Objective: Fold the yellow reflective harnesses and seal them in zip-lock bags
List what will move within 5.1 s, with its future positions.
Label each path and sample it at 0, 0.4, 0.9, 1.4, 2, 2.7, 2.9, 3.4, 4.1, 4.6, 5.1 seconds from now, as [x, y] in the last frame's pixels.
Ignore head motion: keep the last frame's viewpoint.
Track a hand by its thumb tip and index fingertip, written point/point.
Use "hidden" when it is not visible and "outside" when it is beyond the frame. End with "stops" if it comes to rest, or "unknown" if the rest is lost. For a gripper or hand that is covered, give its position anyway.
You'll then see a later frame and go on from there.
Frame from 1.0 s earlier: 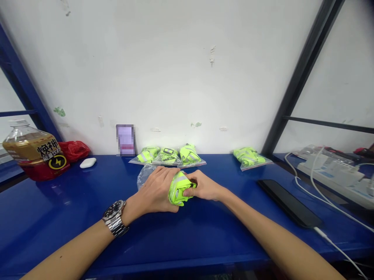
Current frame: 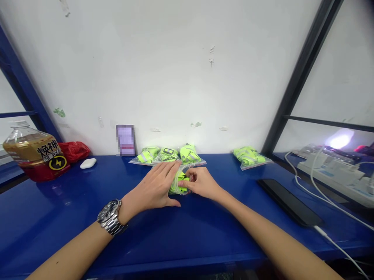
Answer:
yellow reflective harness: [174, 181] [170, 183] [174, 180] [168, 182] [162, 182] [170, 165] [172, 164] [177, 173] [178, 171] [181, 176] [187, 175]
clear zip-lock bag: [168, 180] [170, 185] [175, 182] [171, 182] [169, 185] [173, 164] [174, 163] [177, 171] [178, 168] [180, 172] [187, 171]
left hand: [180, 201]/[185, 166] [186, 197]/[192, 175] [186, 194]/[189, 166] [176, 192]/[182, 174] [185, 192]/[188, 180] [181, 174]/[164, 149] [180, 174]/[166, 145] [171, 160]/[173, 157] [162, 152]/[158, 152] [163, 151]/[161, 150] [163, 150]/[165, 144]
right hand: [178, 184]/[190, 186] [182, 184]/[187, 188] [182, 184]/[186, 183] [182, 184]/[185, 192] [184, 179]/[186, 189] [191, 173]/[183, 165] [190, 174]/[184, 170] [198, 166]/[194, 161] [197, 152]/[196, 154] [200, 153]/[196, 148] [202, 153]/[199, 154]

